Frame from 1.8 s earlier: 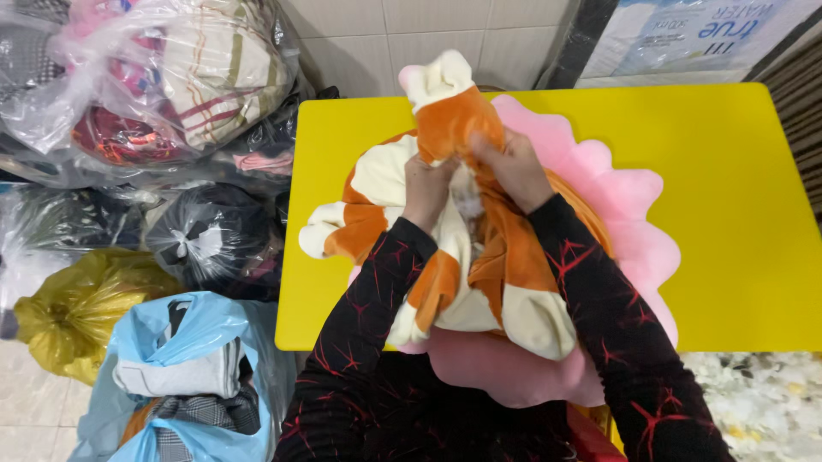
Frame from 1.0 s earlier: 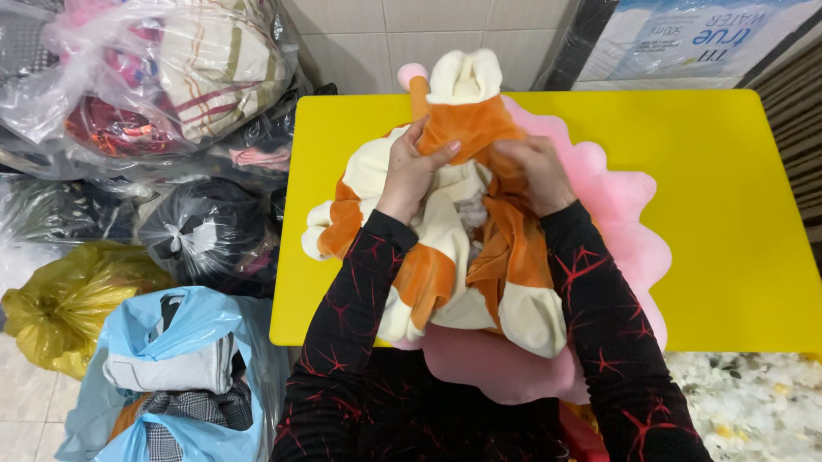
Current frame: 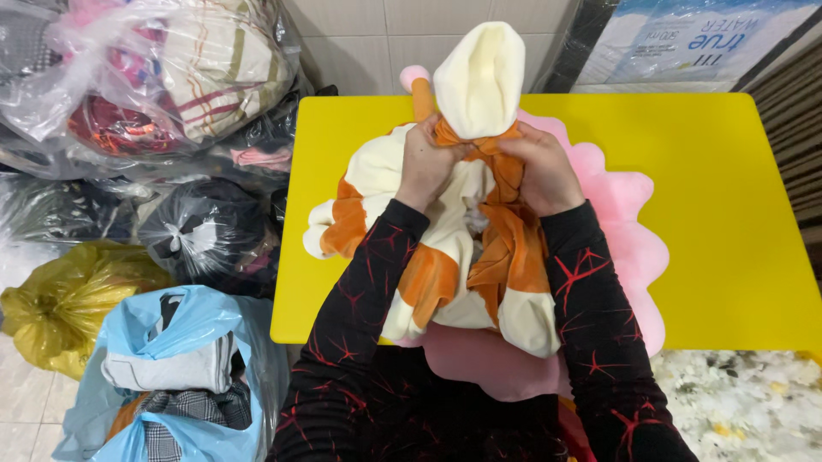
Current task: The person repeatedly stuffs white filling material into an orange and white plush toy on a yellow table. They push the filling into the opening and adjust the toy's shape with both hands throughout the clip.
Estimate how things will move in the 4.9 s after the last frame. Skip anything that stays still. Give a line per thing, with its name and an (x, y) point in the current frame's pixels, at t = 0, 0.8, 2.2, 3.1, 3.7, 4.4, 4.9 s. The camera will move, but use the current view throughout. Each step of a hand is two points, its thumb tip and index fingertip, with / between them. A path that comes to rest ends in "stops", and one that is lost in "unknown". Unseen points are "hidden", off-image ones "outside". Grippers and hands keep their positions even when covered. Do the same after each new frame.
left hand: (471, 146)/(471, 122) (468, 150)/(469, 138) (502, 174)/(500, 167) (485, 154)/(487, 142) (474, 151)/(487, 125) (518, 161)/(512, 139) (439, 122)/(456, 148)
right hand: (502, 147)/(486, 123) (496, 145)/(489, 122) (510, 140)/(504, 128) (505, 157)/(502, 141) (511, 158)/(512, 131) (530, 152)/(521, 139) (527, 147)/(528, 121)

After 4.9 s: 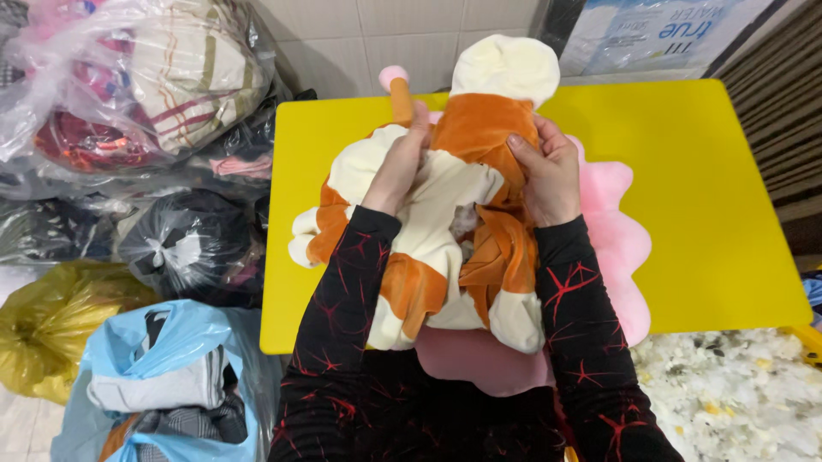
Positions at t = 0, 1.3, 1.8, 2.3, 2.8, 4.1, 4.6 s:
orange and white plush toy with pink mane: (457, 231) (459, 232) (459, 231) (464, 234) (463, 225) (466, 219) (466, 217)
left hand: (425, 112)/(443, 139) (465, 142)/(464, 144) (460, 150)/(460, 140) (474, 153)/(468, 149) (474, 166)/(441, 93) (457, 156)/(419, 159) (484, 180)/(433, 114)
right hand: (514, 136)/(515, 109) (493, 133)/(486, 117) (470, 149)/(481, 114) (513, 101)/(492, 133) (512, 128)/(523, 110) (486, 165)/(499, 98) (498, 148)/(546, 93)

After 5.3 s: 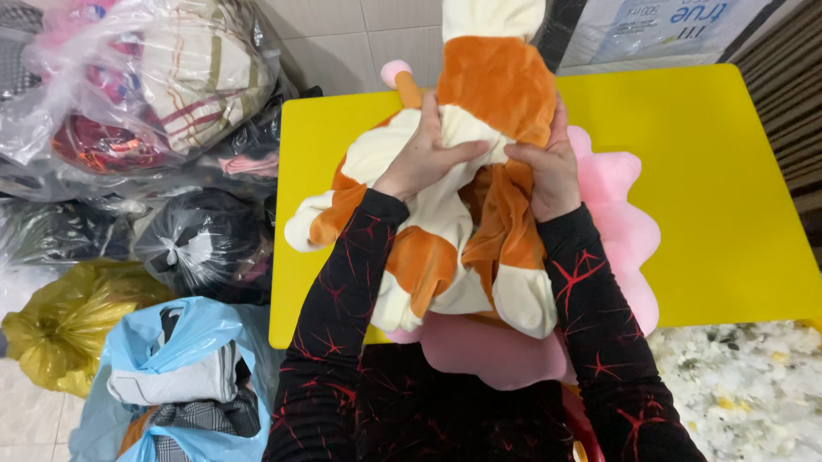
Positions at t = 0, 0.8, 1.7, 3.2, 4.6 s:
left hand: (484, 150)/(459, 98) (455, 142)/(441, 110) (491, 174)/(492, 158) (472, 144)/(465, 122) (484, 156)/(479, 137)
right hand: (509, 156)/(540, 86) (476, 149)/(473, 133) (507, 143)/(502, 152) (498, 147)/(496, 122) (508, 131)/(501, 150)

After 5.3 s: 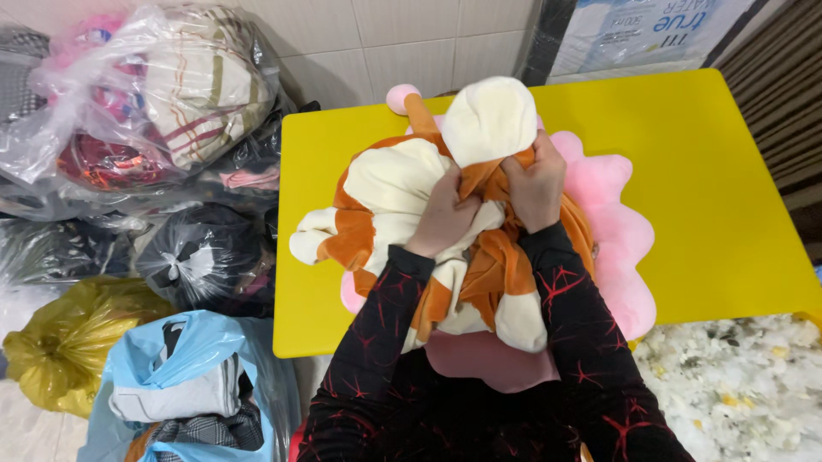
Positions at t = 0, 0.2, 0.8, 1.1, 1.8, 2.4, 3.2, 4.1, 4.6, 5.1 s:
left hand: (476, 196)/(476, 169) (459, 157)/(473, 150) (472, 183)/(475, 140) (483, 162)/(485, 156) (481, 166)/(478, 178) (487, 164)/(495, 151) (481, 166)/(471, 143) (443, 133)/(452, 108) (461, 196)/(441, 183) (459, 167)/(448, 164)
right hand: (503, 152)/(513, 130) (513, 177)/(510, 132) (497, 145)/(517, 128) (493, 164)/(500, 143) (506, 159)/(502, 137) (516, 186)/(543, 122) (494, 179)/(502, 136) (499, 187)/(516, 135) (517, 169)/(537, 159) (520, 180)/(531, 175)

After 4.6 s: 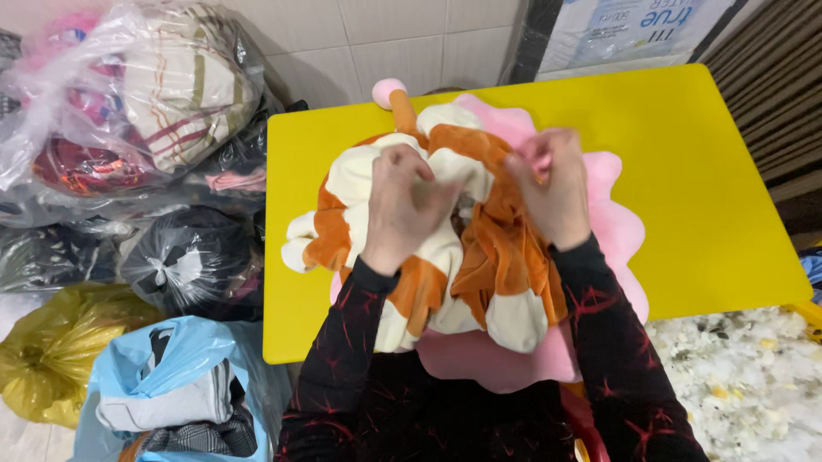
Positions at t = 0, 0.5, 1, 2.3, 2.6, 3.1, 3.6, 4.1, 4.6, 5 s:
left hand: (450, 186)/(429, 175) (448, 157)/(436, 154) (443, 132)/(444, 122) (467, 160)/(469, 149) (463, 154)/(456, 158) (449, 152)/(447, 145) (448, 171)/(455, 159) (449, 156)/(459, 153) (453, 155)/(456, 144) (459, 176)/(466, 147)
right hand: (509, 157)/(529, 146) (512, 167)/(523, 162) (499, 175)/(505, 177) (484, 159)/(509, 117) (478, 151)/(491, 130) (472, 169)/(465, 143) (481, 140)/(477, 129) (481, 144)/(482, 137) (475, 154)/(468, 146) (480, 149)/(477, 137)

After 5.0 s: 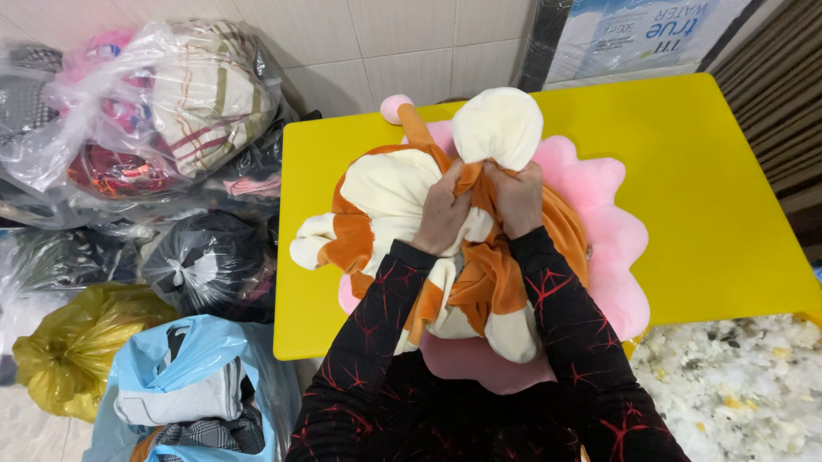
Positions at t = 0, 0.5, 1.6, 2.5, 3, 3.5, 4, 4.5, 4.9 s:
left hand: (468, 189)/(475, 162) (470, 155)/(467, 133) (473, 164)/(475, 150) (475, 162)/(472, 154) (482, 162)/(477, 143) (481, 161)/(486, 155) (477, 167)/(479, 155) (476, 167)/(481, 156) (445, 121)/(449, 130)
right hand: (488, 164)/(485, 153) (493, 168)/(490, 141) (488, 172)/(486, 161) (486, 175)/(494, 159) (505, 167)/(506, 145) (503, 164)/(502, 148) (501, 166)/(505, 134) (531, 143)/(505, 141) (528, 140)/(534, 122)

